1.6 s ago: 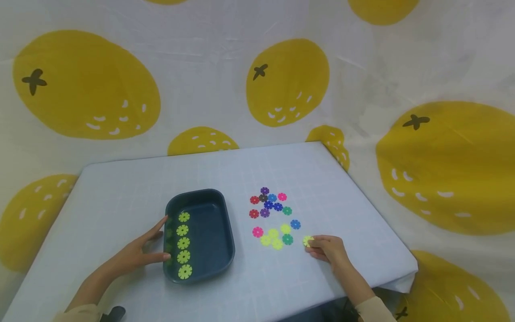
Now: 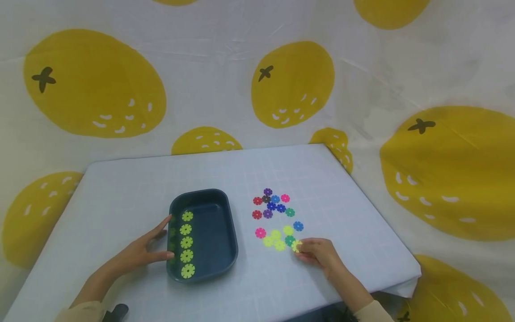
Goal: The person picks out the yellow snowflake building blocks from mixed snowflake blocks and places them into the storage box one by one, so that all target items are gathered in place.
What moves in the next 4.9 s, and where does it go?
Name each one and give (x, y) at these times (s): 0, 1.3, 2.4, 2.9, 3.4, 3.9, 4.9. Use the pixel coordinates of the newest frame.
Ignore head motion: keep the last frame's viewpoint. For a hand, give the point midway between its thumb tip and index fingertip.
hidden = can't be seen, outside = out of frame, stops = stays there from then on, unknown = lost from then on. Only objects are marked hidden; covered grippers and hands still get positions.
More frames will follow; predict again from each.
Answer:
yellow snowflake block: (296, 245) (281, 246) (261, 234) (248, 231) (238, 226) (229, 223) (213, 212)
right hand: (299, 248) (283, 247) (261, 233) (248, 229) (237, 226) (229, 223) (212, 211)

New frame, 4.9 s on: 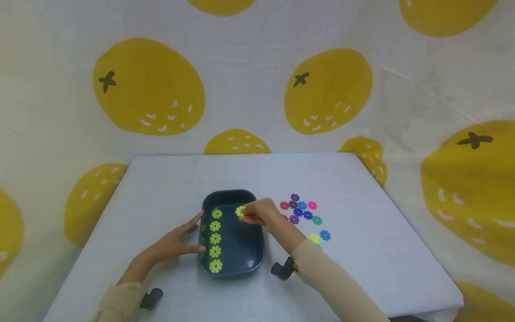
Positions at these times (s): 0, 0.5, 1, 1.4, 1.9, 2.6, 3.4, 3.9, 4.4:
yellow snowflake block: (241, 211) (233, 203) (227, 204) (232, 211) stops
right hand: (241, 210) (231, 202) (228, 203) (231, 212) (232, 204) (301, 216) (316, 240) (315, 242) (319, 244)

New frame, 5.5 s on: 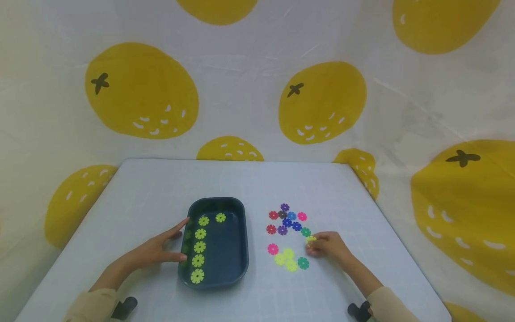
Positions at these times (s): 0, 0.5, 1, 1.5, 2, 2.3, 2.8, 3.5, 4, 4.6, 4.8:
yellow snowflake block: (311, 240) (310, 242) (303, 243) (298, 243) (291, 244) (288, 245) (285, 242) (272, 236) (262, 234) (254, 233) (251, 231)
right hand: (310, 244) (310, 245) (304, 245) (296, 245) (289, 244) (287, 245) (284, 243) (270, 237) (260, 233) (252, 231) (248, 230)

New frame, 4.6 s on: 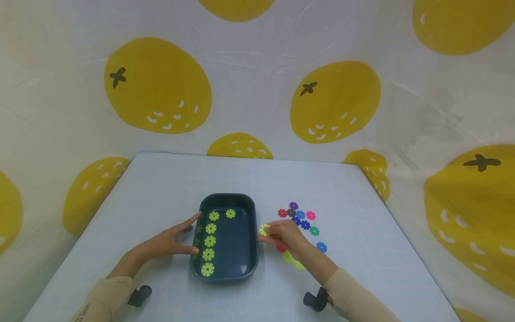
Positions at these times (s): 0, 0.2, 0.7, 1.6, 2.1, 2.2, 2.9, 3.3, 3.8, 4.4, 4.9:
yellow snowflake block: (264, 230) (261, 228) (253, 226) (241, 224) (233, 220) (230, 220) (223, 219) (225, 224) (228, 227) stops
right hand: (261, 228) (258, 226) (250, 225) (238, 224) (230, 220) (228, 220) (222, 218) (225, 224) (229, 226) (230, 216) (290, 244)

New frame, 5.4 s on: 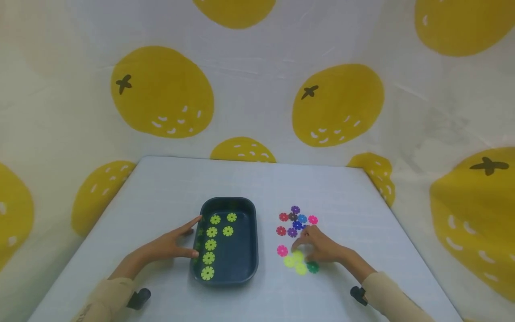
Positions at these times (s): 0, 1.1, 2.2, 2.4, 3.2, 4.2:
yellow snowflake block: (298, 256) (303, 256) (315, 251) (316, 252) (310, 255) (296, 252)
right hand: (298, 259) (300, 262) (315, 252) (316, 254) (311, 256) (297, 252)

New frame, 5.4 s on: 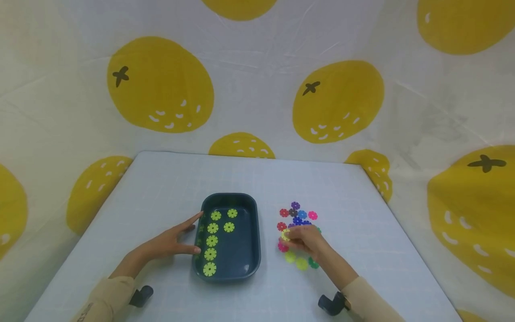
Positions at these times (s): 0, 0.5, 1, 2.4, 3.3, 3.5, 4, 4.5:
yellow snowflake block: (286, 235) (281, 230) (270, 228) (235, 224) (230, 218) (225, 217) (227, 226) (229, 238)
right hand: (285, 234) (277, 228) (267, 226) (231, 224) (225, 219) (221, 217) (224, 226) (227, 238)

